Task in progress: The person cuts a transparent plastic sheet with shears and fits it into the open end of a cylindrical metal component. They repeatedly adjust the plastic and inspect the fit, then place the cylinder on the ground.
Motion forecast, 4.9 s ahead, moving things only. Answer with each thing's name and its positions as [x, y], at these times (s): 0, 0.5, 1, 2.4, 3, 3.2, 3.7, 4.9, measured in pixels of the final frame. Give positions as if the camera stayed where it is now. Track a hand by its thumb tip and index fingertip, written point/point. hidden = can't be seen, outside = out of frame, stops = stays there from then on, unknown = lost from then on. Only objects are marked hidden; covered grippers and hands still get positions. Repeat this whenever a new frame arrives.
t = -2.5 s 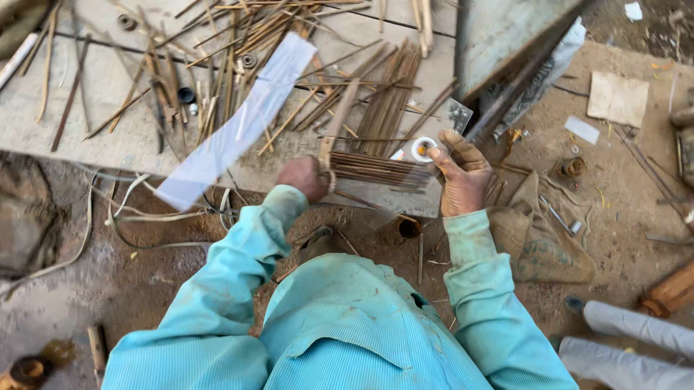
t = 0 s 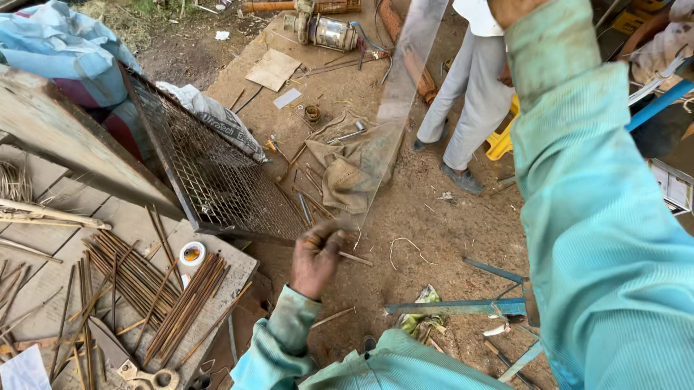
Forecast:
large metal shears: [128, 368] [128, 368] [128, 368] [154, 300] [211, 279] [278, 251] [297, 232] [298, 238]
narrow transparent plastic strip: [396, 108] [345, 112] [312, 205] [344, 203] [329, 194] [328, 184] [341, 175] [339, 161]
left hand: [341, 232]/[346, 226] [299, 209]/[322, 206] [315, 237]/[321, 241] [199, 310]/[186, 328] [257, 331]/[255, 322] [312, 320]/[309, 305] [322, 300]/[314, 298] [322, 299]/[317, 300]

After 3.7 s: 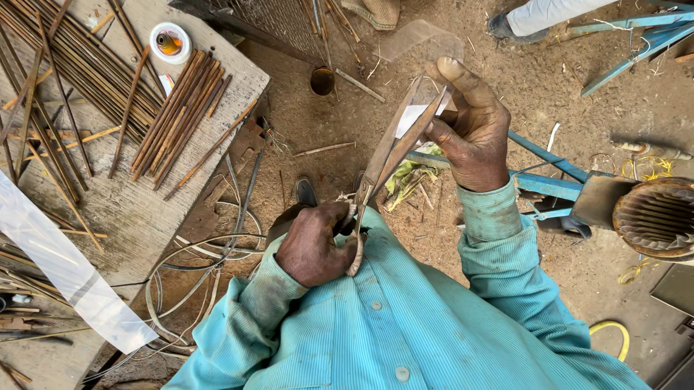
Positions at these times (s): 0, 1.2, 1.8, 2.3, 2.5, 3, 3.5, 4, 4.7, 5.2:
large metal shears: [367, 186] [360, 188] [358, 188] [358, 190] [359, 186] [279, 157] [122, 204] [85, 207] hidden hidden
narrow transparent plastic strip: [428, 76] [435, 48] [448, 38] [444, 41] [448, 48] [439, 52] [431, 95] [467, 145] [511, 185] [517, 222]
left hand: [354, 240]/[343, 235] [352, 239]/[345, 237] [353, 238]/[344, 239] [356, 235]/[350, 234] [356, 228]/[351, 234] [313, 189]/[311, 183] [168, 216]/[174, 223] [180, 200]/[157, 193] [441, 218]/[440, 211] [439, 179]/[437, 178]
right hand: [422, 125]/[445, 68] [423, 123]/[450, 62] [421, 126]/[457, 62] [415, 130]/[450, 70] [413, 134]/[445, 76] [418, 126]/[446, 71] [460, 131]/[454, 86] [475, 140]/[463, 133] [555, 208]/[521, 215] [643, 309]/[577, 263]

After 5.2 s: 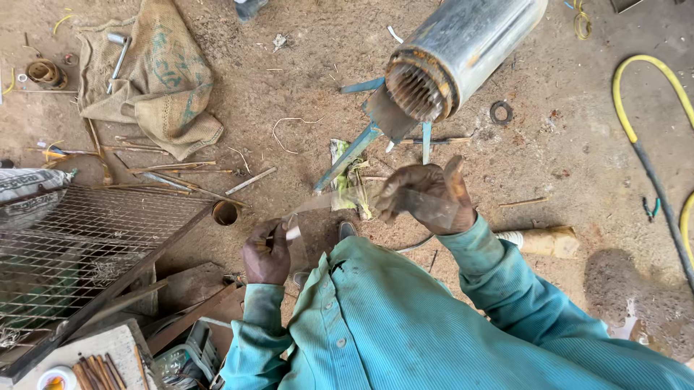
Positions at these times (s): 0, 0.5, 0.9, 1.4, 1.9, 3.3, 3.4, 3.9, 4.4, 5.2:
narrow transparent plastic strip: [342, 197] [368, 183] [377, 126] [372, 120] [375, 124] [347, 143] [346, 143] [346, 145] [345, 147] [339, 140]
left hand: [282, 225]/[283, 222] [305, 192]/[307, 188] [345, 162]/[344, 160] [354, 160]/[355, 162] [359, 162]/[359, 165] [358, 164]/[357, 166] [357, 164]/[357, 168] stops
right hand: [464, 163]/[392, 186] [421, 197]/[414, 163] [415, 162]/[417, 138] [411, 156]/[410, 140] [430, 158]/[427, 136] [368, 187]/[393, 174] [368, 184]/[393, 172] [367, 184]/[390, 167] [370, 183]/[387, 166] [387, 177]/[398, 174]

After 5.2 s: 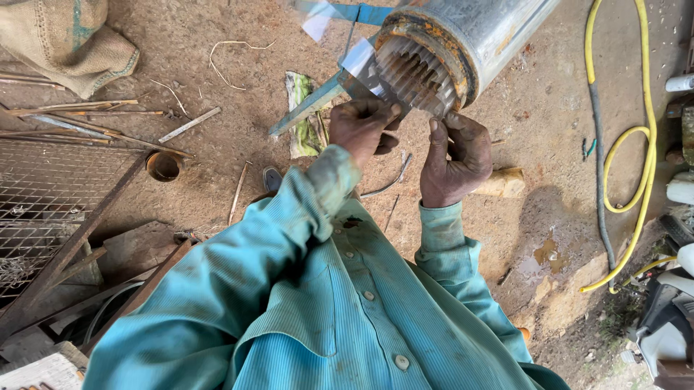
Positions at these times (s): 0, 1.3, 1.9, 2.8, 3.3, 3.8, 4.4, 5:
narrow transparent plastic strip: [371, 76] [390, 102] [427, 100] [419, 95] [418, 82] [417, 74] [401, 71] [402, 64]
left hand: [393, 110]/[392, 116] [364, 60]/[369, 56] [376, 65]/[384, 49] [432, 124]/[421, 110] [433, 109]/[423, 116] [436, 95]/[425, 100] [429, 121]/[425, 117] [420, 113]/[416, 112]
right hand: [436, 123]/[452, 119] [438, 123]/[450, 122] [447, 133]/[448, 127] [429, 124]/[437, 118] [433, 116]/[448, 111] [435, 167]/[456, 112] [416, 139]/[440, 110] [437, 126]/[460, 104]

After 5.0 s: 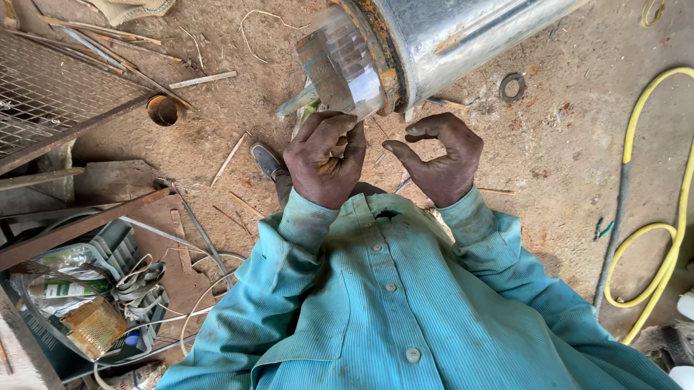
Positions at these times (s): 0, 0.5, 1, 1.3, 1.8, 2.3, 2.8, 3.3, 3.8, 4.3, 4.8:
narrow transparent plastic strip: [349, 67] [346, 65] [344, 67] [346, 66] [354, 65] [350, 64] [345, 60] [340, 73] [388, 97] [312, 85] [335, 19]
cylindrical metal stator housing: [472, 24] [472, 24] [472, 24] [472, 24] [472, 24] outside outside outside [492, 11] outside outside
left hand: [361, 125]/[353, 121] [356, 125]/[347, 124] [354, 127]/[346, 127] [357, 130]/[346, 131] [369, 130]/[359, 118] [312, 59]/outside [308, 51]/outside [319, 87]/[291, 23] [328, 137]/[316, 100] [304, 155]/[297, 149] [277, 154]/[271, 130]
right hand: [386, 146]/[413, 131] [387, 128]/[419, 111] [383, 127]/[417, 110] [386, 124]/[422, 112] [401, 129]/[435, 116] outside outside outside outside outside outside

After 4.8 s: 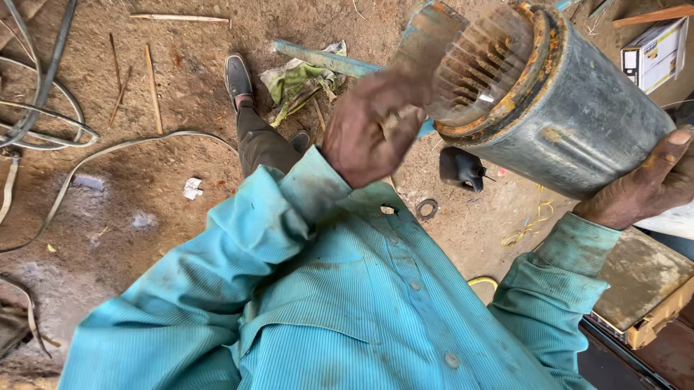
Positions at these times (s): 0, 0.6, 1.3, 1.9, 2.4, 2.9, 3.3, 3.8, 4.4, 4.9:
narrow transparent plastic strip: [477, 70] [474, 90] [470, 86] [454, 80] [468, 77] [475, 98] [477, 107] [478, 123] [478, 124] [469, 123]
cylindrical metal stator housing: [569, 106] [560, 119] [554, 123] [550, 122] [561, 114] [567, 121] [563, 132] [564, 139] [564, 139] [555, 142]
left hand: [415, 110]/[430, 89] [485, 70]/outside [470, 87]/[483, 5] [453, 53]/outside [493, 45]/outside [411, 58]/[429, 20] [433, 99]/[444, 62] [435, 93]/[447, 77] [447, 81]/[450, 86] [443, 82]/[448, 85]
right hand: [676, 141]/[647, 146] [661, 135]/[645, 132] [655, 140]/[642, 133] [655, 140]/[653, 132] [666, 139]/[642, 140] [673, 152]/[655, 142] [667, 161]/[658, 142] [665, 161]/[657, 138] [668, 163]/[662, 144] [662, 165]/[653, 147]

